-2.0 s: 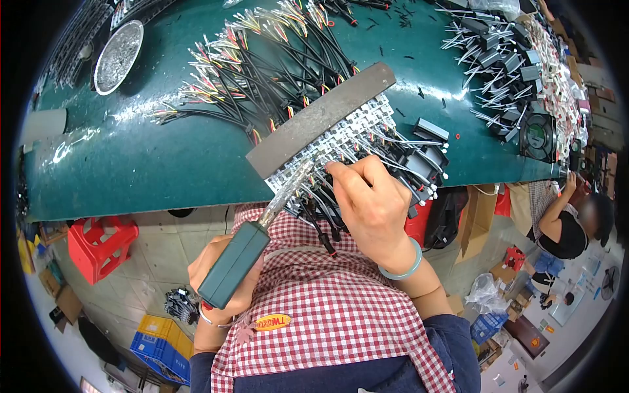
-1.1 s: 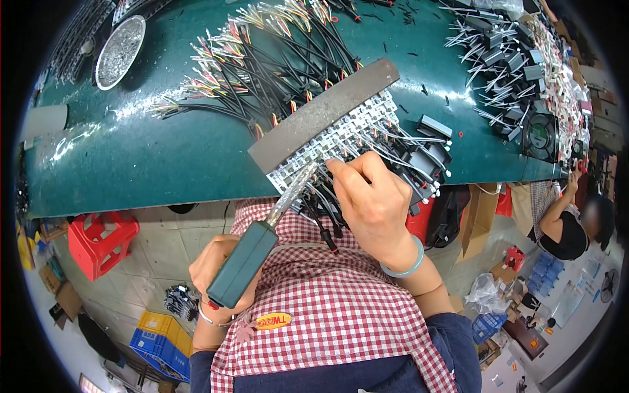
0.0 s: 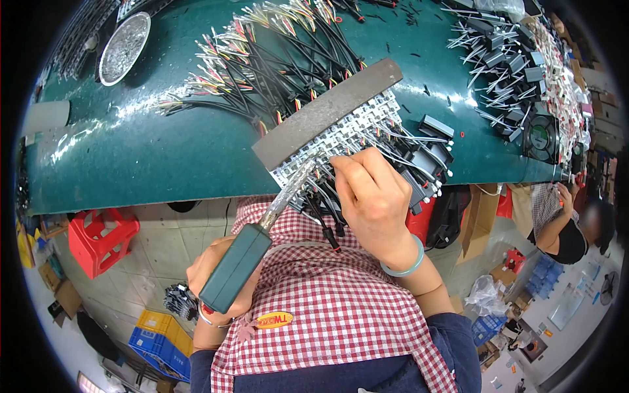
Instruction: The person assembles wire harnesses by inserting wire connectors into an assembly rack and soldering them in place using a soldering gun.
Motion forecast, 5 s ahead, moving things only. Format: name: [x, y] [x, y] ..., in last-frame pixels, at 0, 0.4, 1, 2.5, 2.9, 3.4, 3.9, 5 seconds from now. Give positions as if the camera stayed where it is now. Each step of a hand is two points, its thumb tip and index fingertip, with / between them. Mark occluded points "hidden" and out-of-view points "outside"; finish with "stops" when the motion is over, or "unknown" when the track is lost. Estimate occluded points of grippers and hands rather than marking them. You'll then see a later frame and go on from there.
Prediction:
dark green soldering gun: [247, 251] [249, 249] [252, 247] [118, 174] [128, 198] [195, 238] [232, 262] [250, 258]
black capacitor with white leads: hidden hidden hidden [520, 134] [517, 128] [406, 162] [388, 168] [388, 167]
left hand: [261, 259]/[244, 246] [260, 260]/[246, 243] [261, 257]/[247, 243] [155, 182]/[138, 167] [168, 198]/[145, 181] [227, 248]/[200, 227] [245, 269]/[234, 257] [252, 265]/[242, 256]
right hand: [341, 171]/[340, 161] [338, 169]/[338, 160] [339, 173]/[337, 162] [498, 128]/[499, 120] [498, 125]/[501, 119] [351, 194]/[341, 174] [326, 187]/[320, 174] [330, 185]/[318, 173]

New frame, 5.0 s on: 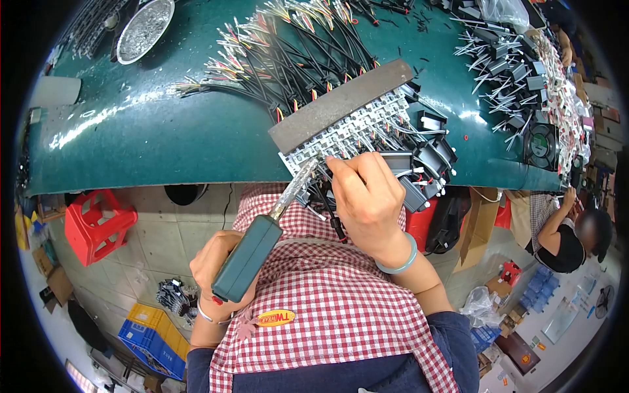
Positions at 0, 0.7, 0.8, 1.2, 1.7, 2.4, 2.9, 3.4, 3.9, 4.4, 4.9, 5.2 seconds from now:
dark green soldering gun: [257, 243] [240, 246] [245, 244] [249, 241] [248, 241] [116, 119] [141, 156] [150, 168] [165, 203] [218, 246] [233, 250] [234, 250]
black capacitor with white leads: [411, 91] [411, 91] [411, 91] [411, 91] [411, 91] [411, 91] [413, 91] [471, 96] hidden hidden hidden hidden
left hand: [258, 250]/[249, 241] [249, 256]/[242, 243] [253, 254]/[243, 240] [257, 252]/[247, 237] [257, 252]/[248, 242] [150, 128]/[135, 114] [178, 161]/[155, 147] [185, 175]/[164, 158] [198, 209]/[174, 192] [237, 257]/[224, 242] [243, 263]/[237, 249] [244, 264]/[237, 249]
right hand: [342, 174]/[332, 160] [333, 169]/[333, 160] [333, 167]/[334, 159] [332, 168]/[332, 159] [332, 170]/[332, 159] [393, 205]/[392, 182] [436, 105]/[440, 104] [488, 109]/[482, 100] [382, 171]/[382, 147] [323, 178]/[316, 169] stops

